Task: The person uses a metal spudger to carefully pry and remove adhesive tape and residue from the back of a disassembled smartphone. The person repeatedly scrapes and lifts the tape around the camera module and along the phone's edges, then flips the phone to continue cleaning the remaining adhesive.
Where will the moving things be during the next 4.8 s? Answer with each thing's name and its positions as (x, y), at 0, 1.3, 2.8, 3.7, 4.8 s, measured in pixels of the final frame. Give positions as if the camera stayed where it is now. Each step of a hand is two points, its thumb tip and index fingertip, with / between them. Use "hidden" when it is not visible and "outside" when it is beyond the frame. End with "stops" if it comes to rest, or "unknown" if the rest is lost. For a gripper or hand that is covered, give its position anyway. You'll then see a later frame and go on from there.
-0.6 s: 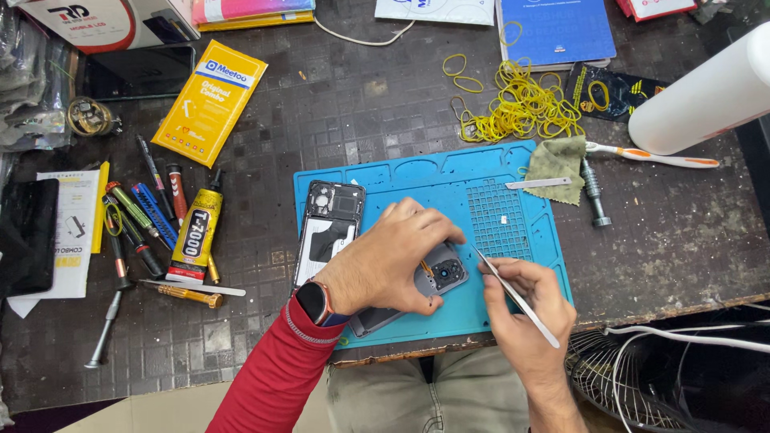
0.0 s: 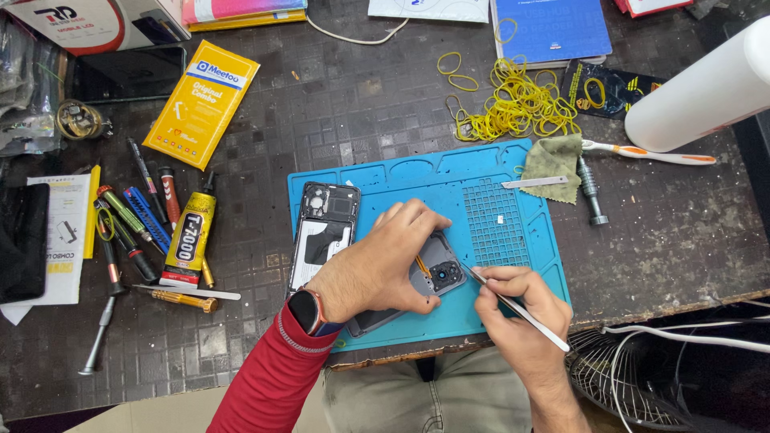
metal tweezers (spudger tool): (519, 309) (508, 305) (521, 301) (519, 283) (479, 264)
left hand: (432, 302)/(444, 224) (431, 300)/(447, 230) (432, 310)/(448, 236) (463, 272)/(463, 268) (456, 313)/(470, 242)
right hand: (484, 286)/(497, 288) (478, 285)/(492, 286) (484, 284)/(488, 276) (504, 296)/(587, 298) (490, 270)/(482, 252)

